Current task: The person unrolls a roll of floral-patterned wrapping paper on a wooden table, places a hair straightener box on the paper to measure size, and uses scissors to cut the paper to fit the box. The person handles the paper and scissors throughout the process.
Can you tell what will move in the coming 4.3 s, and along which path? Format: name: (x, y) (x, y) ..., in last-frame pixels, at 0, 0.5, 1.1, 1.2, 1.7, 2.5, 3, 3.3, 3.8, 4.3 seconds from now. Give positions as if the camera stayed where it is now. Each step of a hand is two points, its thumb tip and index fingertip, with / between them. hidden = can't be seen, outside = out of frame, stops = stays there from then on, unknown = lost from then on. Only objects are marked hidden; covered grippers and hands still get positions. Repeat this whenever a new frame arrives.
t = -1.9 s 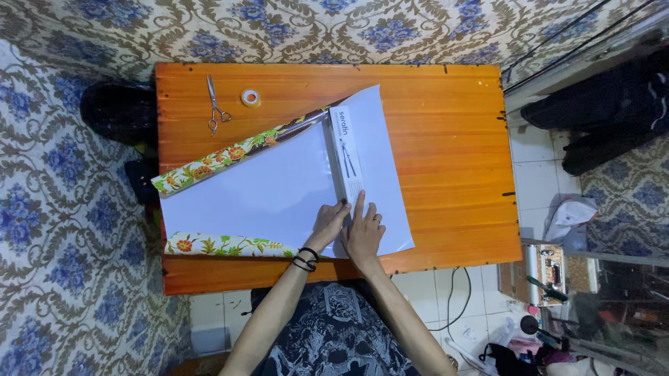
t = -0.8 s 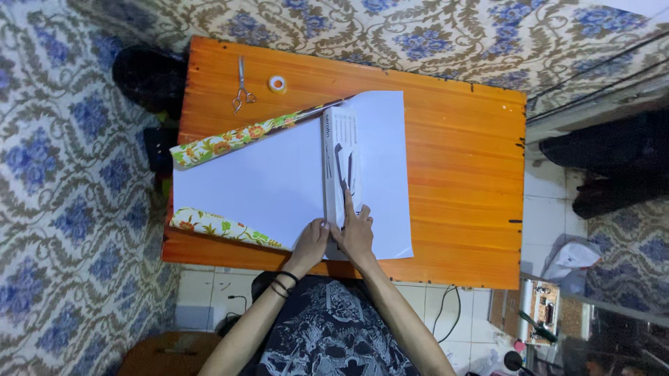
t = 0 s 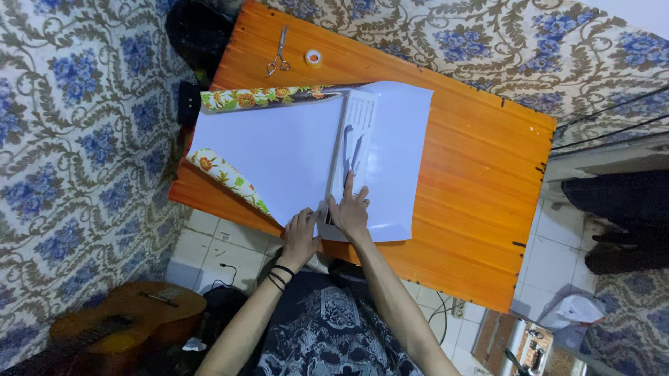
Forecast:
left hand: (318, 237)/(316, 211) (312, 231)/(318, 214) (293, 230)/(300, 219) (292, 232)/(300, 220) (300, 233)/(304, 220) (307, 243)/(311, 219) (304, 214)/(301, 196) (281, 161)/(281, 146) (262, 145)/(262, 133) (258, 143)/(260, 134)
right hand: (328, 197)/(353, 170) (332, 197)/(361, 173) (340, 215)/(346, 203) (331, 224)/(336, 213) (335, 239)/(339, 225) (320, 256)/(328, 231) (308, 196)/(313, 206) (299, 132)/(303, 132) (299, 74)/(307, 71) (302, 73)/(307, 78)

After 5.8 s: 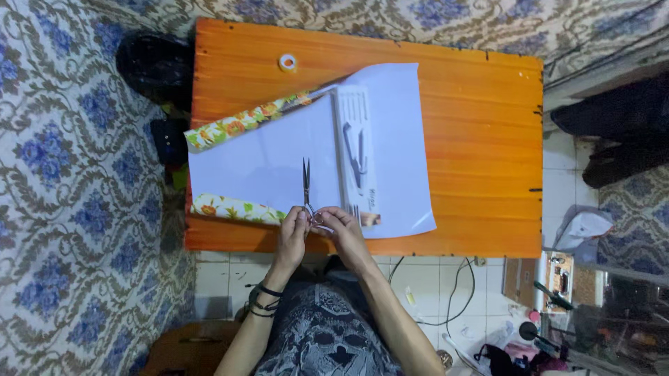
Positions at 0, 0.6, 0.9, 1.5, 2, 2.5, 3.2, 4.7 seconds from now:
silver scissors: (306, 198) (348, 258) (368, 264) (352, 284) (344, 270) (343, 274) (343, 265) (340, 261)
left hand: (303, 212)/(310, 219) (343, 267)/(339, 258) (349, 268)/(349, 257) (329, 262)/(335, 249) (327, 261)/(331, 247) (325, 255)/(327, 241) (324, 260)/(330, 244) (320, 259)/(328, 244)
right hand: (325, 216)/(318, 214) (345, 272)/(344, 260) (359, 281)/(356, 268) (351, 289)/(348, 292) (344, 277)/(341, 278) (343, 284)/(341, 284) (341, 274)/(340, 276) (337, 270)/(336, 271)

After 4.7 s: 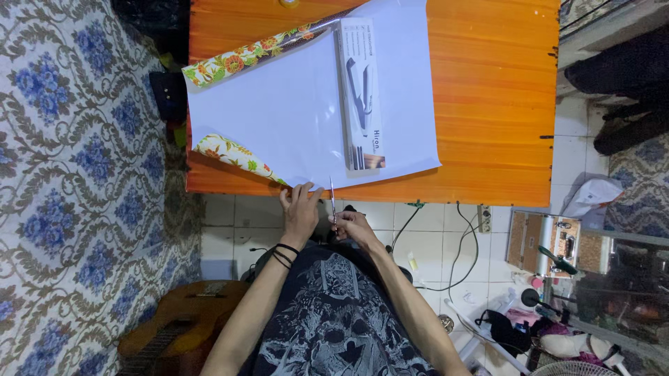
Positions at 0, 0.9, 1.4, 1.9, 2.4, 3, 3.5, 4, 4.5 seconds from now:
silver scissors: (333, 206) (332, 199) (329, 192) (329, 187) (327, 186) (328, 182) (330, 179) (327, 176) (328, 171)
left hand: (313, 204)/(320, 188) (310, 204)/(318, 187) (309, 203)/(318, 187) (310, 202)/(316, 188) (308, 199)/(312, 179) (312, 193)/(314, 176) (313, 191)/(315, 186) stops
right hand: (331, 218)/(331, 221) (328, 210)/(330, 216) (327, 205)/(331, 213) (326, 200)/(331, 210) (325, 196)/(330, 207) (325, 192)/(329, 201) (327, 188)/(328, 198) (325, 184)/(330, 197) (325, 180)/(328, 192)

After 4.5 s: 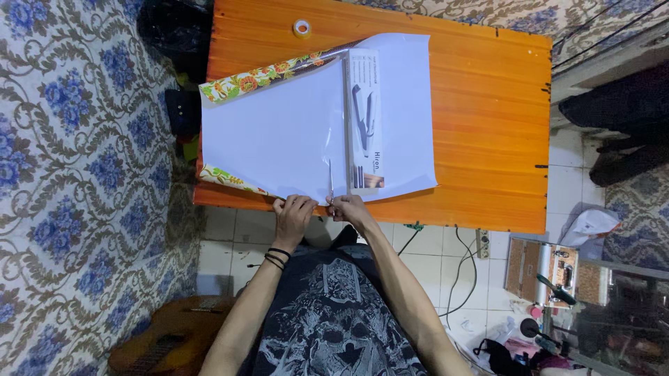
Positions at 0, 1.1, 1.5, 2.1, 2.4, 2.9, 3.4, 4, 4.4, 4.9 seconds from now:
silver scissors: (330, 189) (330, 183) (330, 182) (330, 181) (330, 162) (329, 208) (323, 189) (322, 191) (323, 187) (325, 185)
left hand: (313, 207)/(314, 203) (313, 207)/(315, 203) (314, 207)/(315, 203) (313, 207)/(316, 202) (337, 182)/(338, 169) (352, 163)/(348, 146) (317, 198)/(314, 199) (322, 204)/(316, 204) (305, 207)/(307, 195) (306, 212)/(311, 200)

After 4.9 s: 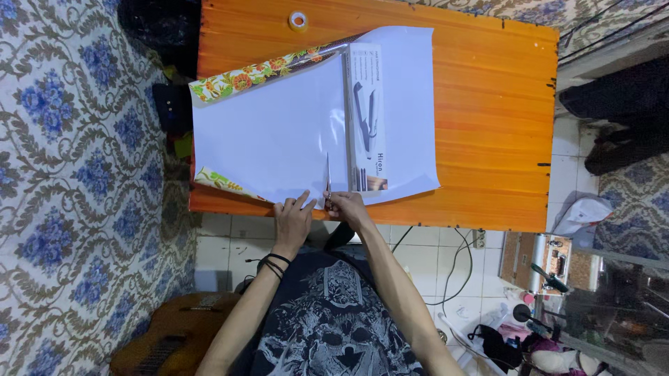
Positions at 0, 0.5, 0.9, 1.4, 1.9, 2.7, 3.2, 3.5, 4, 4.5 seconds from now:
silver scissors: (328, 184) (328, 182) (328, 180) (328, 178) (328, 175) (328, 173) (327, 171) stops
right hand: (327, 193)/(327, 202) (326, 191)/(327, 200) (326, 188)/(325, 194) (326, 186)/(326, 193) (326, 184)/(327, 192) (325, 182)/(325, 188) (324, 179)/(326, 186) (325, 178)/(326, 184) stops

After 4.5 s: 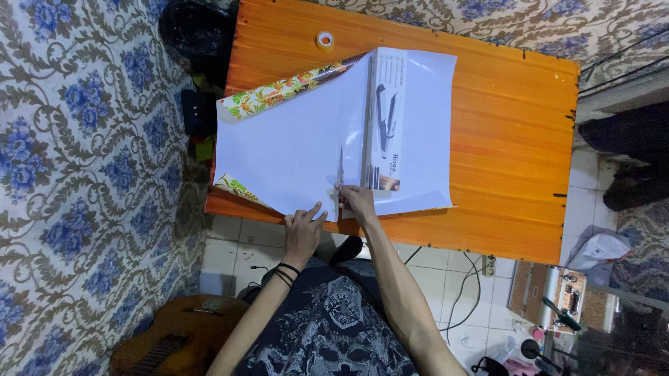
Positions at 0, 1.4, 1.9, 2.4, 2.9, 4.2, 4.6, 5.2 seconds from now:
silver scissors: (341, 178) (340, 170) (339, 168) (338, 164) (337, 162) (336, 151) (335, 150) (334, 145)
left hand: (320, 224)/(326, 213) (319, 224)/(326, 213) (318, 224)/(325, 213) (318, 226)/(325, 214) (317, 226)/(324, 214) (321, 203)/(319, 205) (327, 135)/(326, 113) (328, 132)/(327, 109)
right hand: (338, 184)/(338, 191) (337, 176)/(338, 184) (336, 175)/(337, 182) (334, 172)/(335, 179) (334, 169)/(336, 178) (333, 158)/(335, 167) (332, 157)/(333, 166) (331, 151)/(330, 161)

